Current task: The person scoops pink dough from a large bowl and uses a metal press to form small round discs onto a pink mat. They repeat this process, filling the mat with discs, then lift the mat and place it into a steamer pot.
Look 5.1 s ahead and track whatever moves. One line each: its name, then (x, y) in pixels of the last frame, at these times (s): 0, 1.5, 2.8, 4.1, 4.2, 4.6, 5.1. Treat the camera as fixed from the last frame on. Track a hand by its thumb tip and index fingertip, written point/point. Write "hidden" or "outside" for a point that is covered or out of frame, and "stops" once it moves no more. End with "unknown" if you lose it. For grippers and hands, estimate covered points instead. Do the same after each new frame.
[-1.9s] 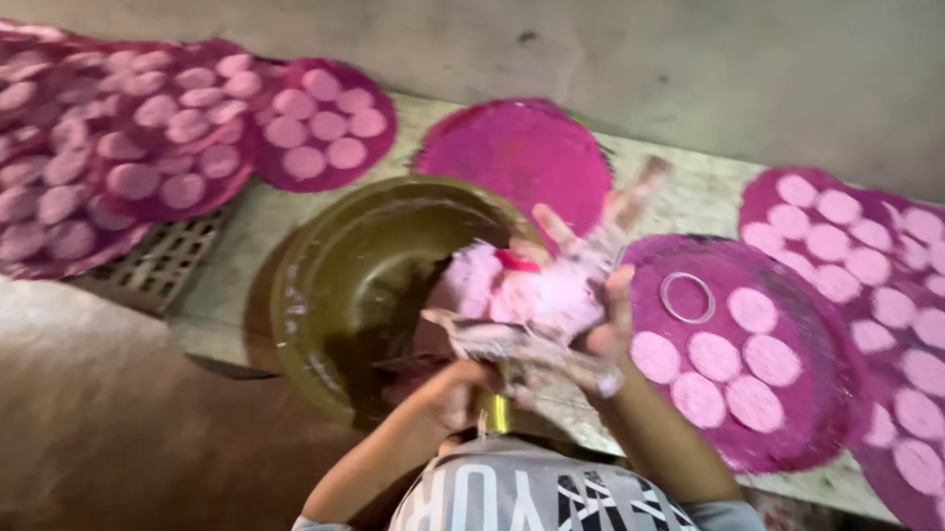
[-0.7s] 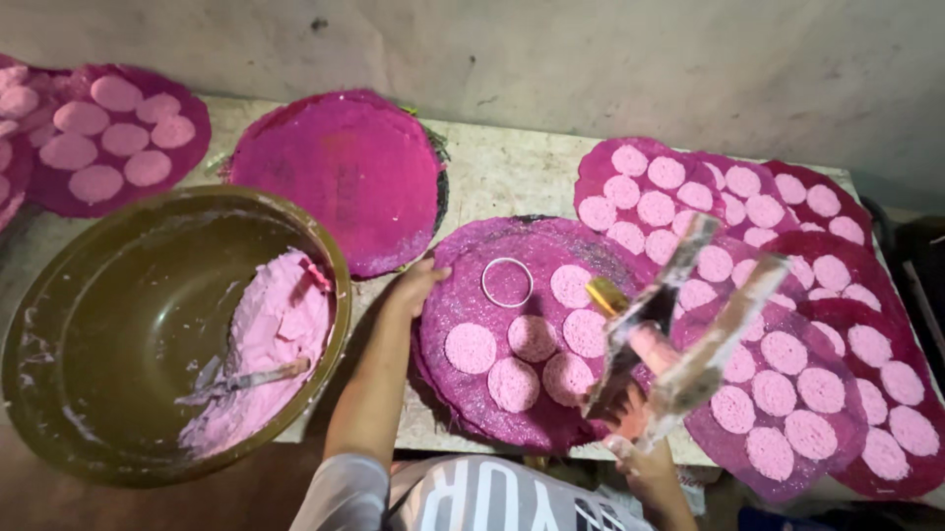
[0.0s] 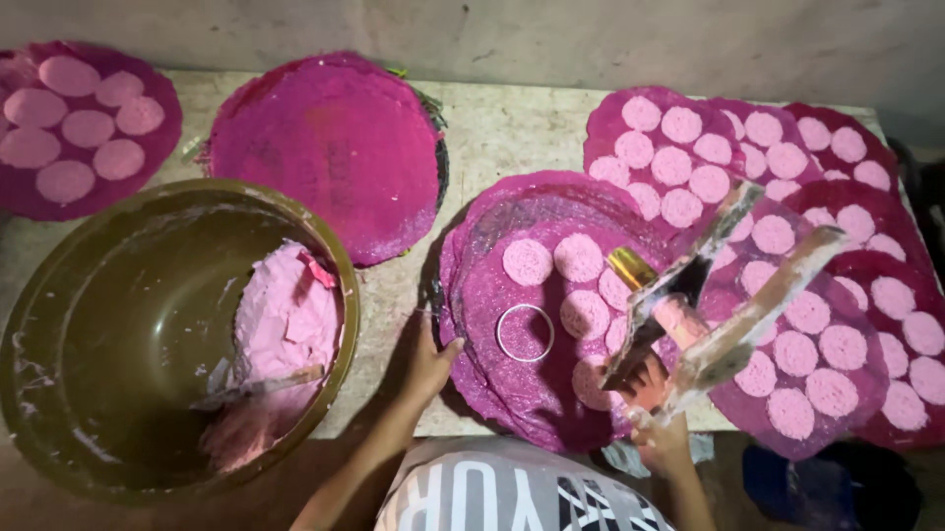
metal dough press with brass barrel: (688, 322) (582, 315) (529, 251) (540, 268) (575, 276) (674, 323) (697, 355)
white ring mold: (524, 332) (524, 332) (524, 332) (524, 332) (524, 332) (515, 309) (556, 350)
left hand: (464, 339)/(430, 297) (484, 235)/(522, 228) (421, 189)/(446, 190) (440, 207)/(463, 202) (505, 284)/(474, 243) (523, 339)/(488, 262) (554, 380)/(538, 296)
right hand: (628, 408)/(639, 342) (638, 388)/(586, 368) (573, 266)/(589, 285) (592, 309)/(567, 299) (632, 339)/(588, 305) (699, 411)/(655, 345) (721, 440)/(678, 373)

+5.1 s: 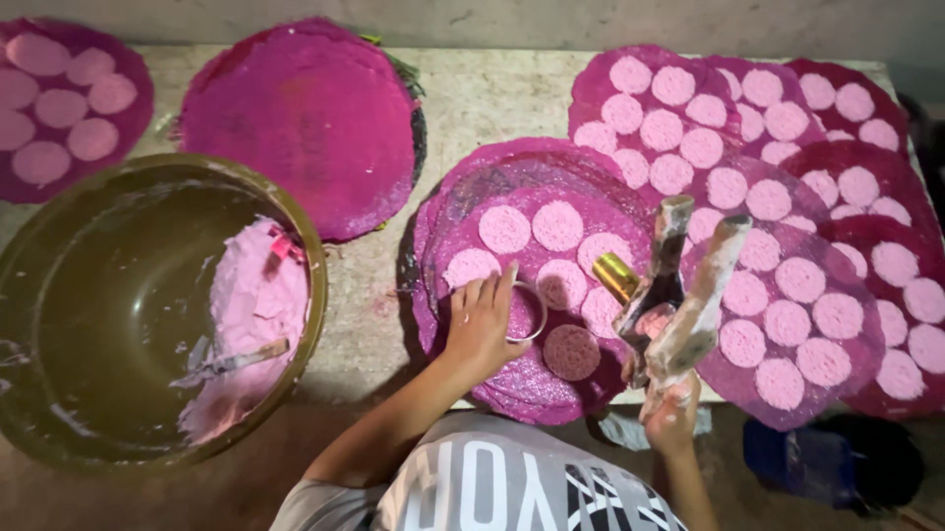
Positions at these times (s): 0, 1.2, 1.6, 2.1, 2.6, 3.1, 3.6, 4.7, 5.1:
metal dough press with brass barrel: (667, 314) (524, 282) (526, 268) (544, 272) (541, 263) (569, 257) (642, 310) (690, 331) (686, 337)
white ring mold: (518, 311) (519, 309) (519, 309) (519, 309) (519, 309) (519, 309) (519, 314) (518, 317) (504, 382)
left hand: (527, 345)/(507, 261) (423, 214)/(449, 237) (429, 195)/(451, 218) (451, 205)/(470, 225) (449, 182)/(470, 203) (489, 297)/(491, 286) (505, 347)/(490, 325) (519, 358)/(513, 274) (501, 425)/(496, 333)
right hand: (688, 397)/(652, 334) (571, 289)/(593, 333) (569, 278)/(581, 305) (584, 282)/(603, 314) (588, 271)/(593, 298) (611, 288)/(594, 296) (664, 362)/(616, 355) (694, 390)/(651, 374) (695, 388)/(651, 373)

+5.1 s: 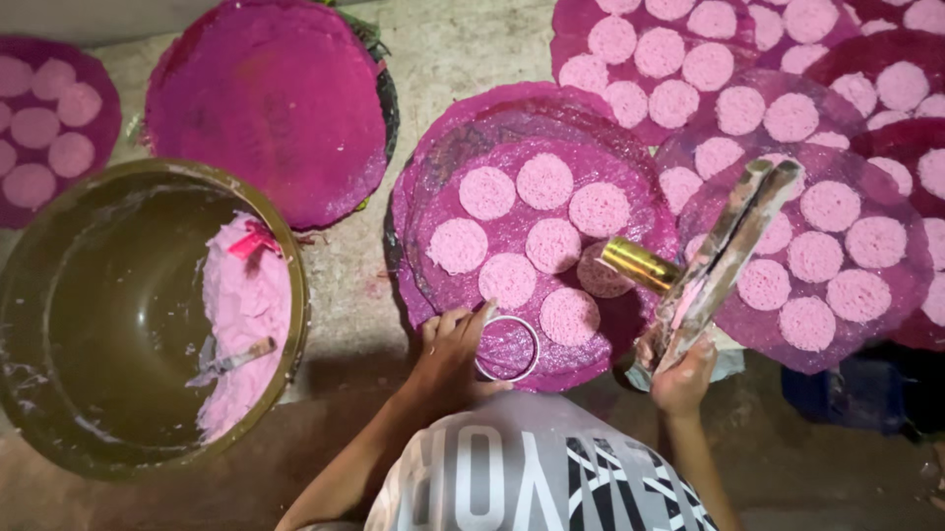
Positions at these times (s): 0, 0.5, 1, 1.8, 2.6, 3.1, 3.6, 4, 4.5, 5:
metal dough press with brass barrel: (701, 280) (681, 271) (667, 255) (327, 494) (83, 368) (22, 395) (31, 393) (74, 369) (123, 356) (79, 359)
white ring mold: (505, 348) (514, 345) (519, 339) hidden (479, 350) stops
dough-covered metal spatula: (233, 361) (233, 361) (233, 361) (233, 361) (161, 296) (212, 292) (299, 346) (188, 357) (136, 363) (89, 357)
left hand: (507, 390)/(492, 299) (516, 387)/(484, 302) (513, 375)/(500, 333) (321, 475)/(364, 432) (121, 397)/(120, 372) (58, 398)/(27, 393) (65, 389)/(15, 380) (96, 378)/(47, 356) (127, 373)/(135, 343) (93, 372)/(111, 356)
right hand: (712, 334)/(665, 321) (696, 334)/(646, 315) (669, 324)/(631, 308) outside/(347, 487) (200, 319)/(181, 275) (258, 284)/(244, 274) (327, 350)/(289, 345) (189, 350)/(204, 339) (167, 376)/(124, 358) (134, 368)/(98, 350)

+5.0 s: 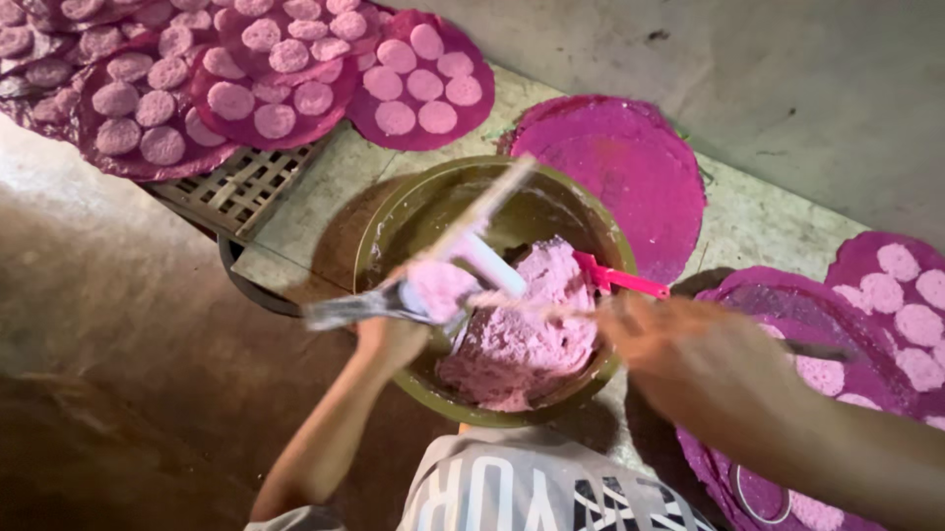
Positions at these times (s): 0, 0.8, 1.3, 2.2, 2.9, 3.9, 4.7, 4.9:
metal dough press with brass barrel: (436, 277) (482, 283) (444, 247) (423, 253) (429, 220) outside outside (913, 513)
dough-covered metal spatula: (583, 313) (597, 313) (494, 269) (582, 207) (510, 252) (519, 338) stops
left hand: (442, 294)/(452, 289) (493, 317)/(493, 267) (458, 263)/(451, 245) (411, 303)/(423, 278) (460, 266)/(447, 235) (728, 530)/(756, 483) (808, 430)/(908, 420) (748, 389)/(788, 408)
right hand: (637, 348)/(601, 314) (572, 318)/(575, 305) (534, 306)/(512, 277) (625, 236)/(601, 206) (526, 266)/(515, 230) outside outside outside

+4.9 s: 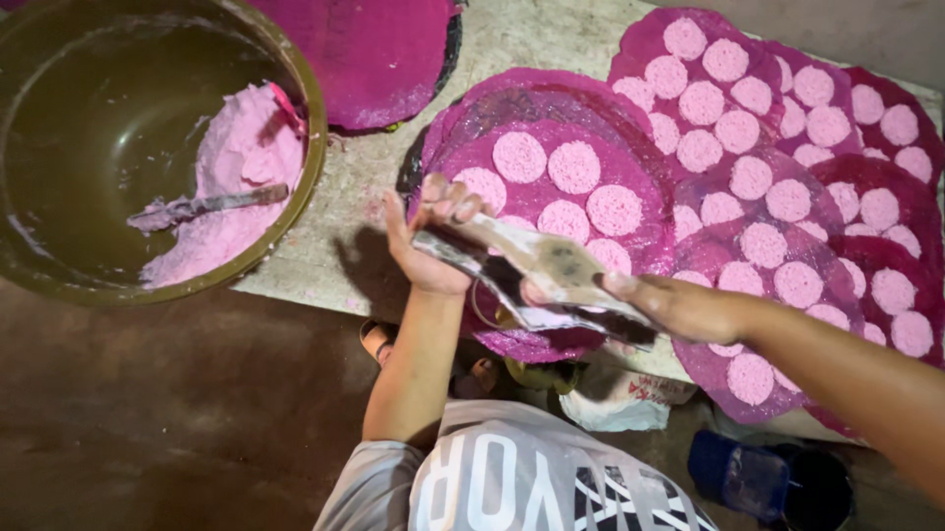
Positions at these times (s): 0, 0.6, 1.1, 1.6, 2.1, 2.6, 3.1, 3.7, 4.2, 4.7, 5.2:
metal dough press with brass barrel: (546, 277) (540, 264) (530, 281) (538, 269) (566, 290) (695, 303) (426, 110) (318, 93) stops
white ring mold: (501, 301) (501, 301) (501, 301) (501, 301) (501, 301) (500, 300) (365, 290) (350, 278) hidden hidden hidden
pink mesh mat with dough discs: (546, 229) (546, 229) (546, 229) (546, 229) (546, 229) (546, 229) (546, 229) (546, 229) (546, 229) (546, 229) (510, 234)
left hand: (383, 197)/(428, 207) (408, 192)/(434, 205) (390, 198)/(427, 214) (404, 186)/(437, 198) (479, 252)/(464, 203) (511, 341)/(472, 259) (383, 317)/(323, 261) (366, 289)/(355, 247) (410, 262)/(402, 231) (408, 244)/(393, 228) unknown
right hand: (611, 280)/(606, 324) (587, 278)/(617, 319) (578, 295)/(595, 344) (585, 281)/(603, 331) (660, 345)/(603, 320) (725, 381)/(628, 337) (446, 183)/(477, 153) (560, 264)/(576, 255) (670, 344)/(696, 326) (686, 269)/(696, 245) (602, 184)/(604, 171)

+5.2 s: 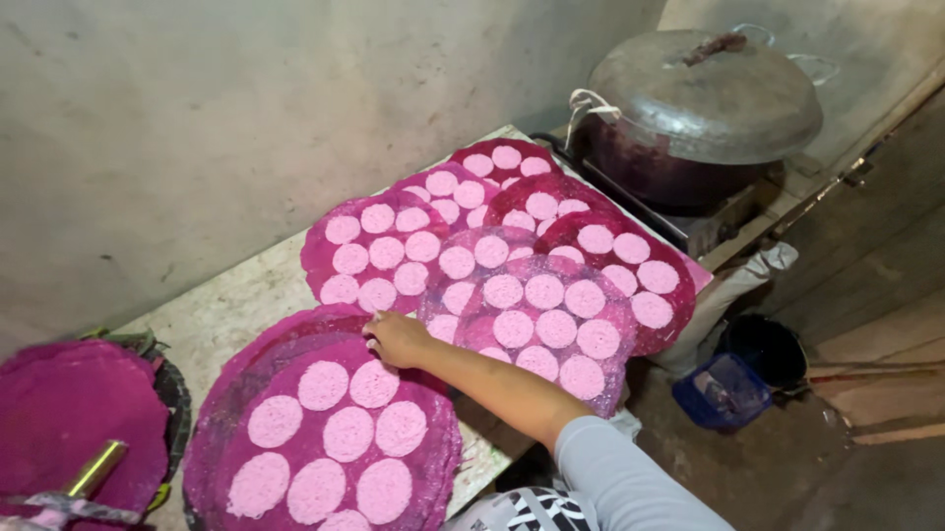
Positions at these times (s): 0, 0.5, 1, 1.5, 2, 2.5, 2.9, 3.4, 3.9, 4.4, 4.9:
pink mesh mat with dough discs: (337, 440) (342, 448) (312, 441) (356, 418) (362, 418) (357, 426) (337, 413) (332, 421) (334, 423) (327, 426) (341, 419)
right hand: (370, 346)/(366, 335) (384, 333)/(385, 329) (362, 329)/(362, 322) (417, 319)/(421, 315) (436, 328)/(439, 322) (463, 386)/(459, 366) (433, 362)/(429, 327) (445, 389)/(436, 349) (445, 393)/(437, 353) (445, 395)/(433, 358) (444, 390)/(450, 347)

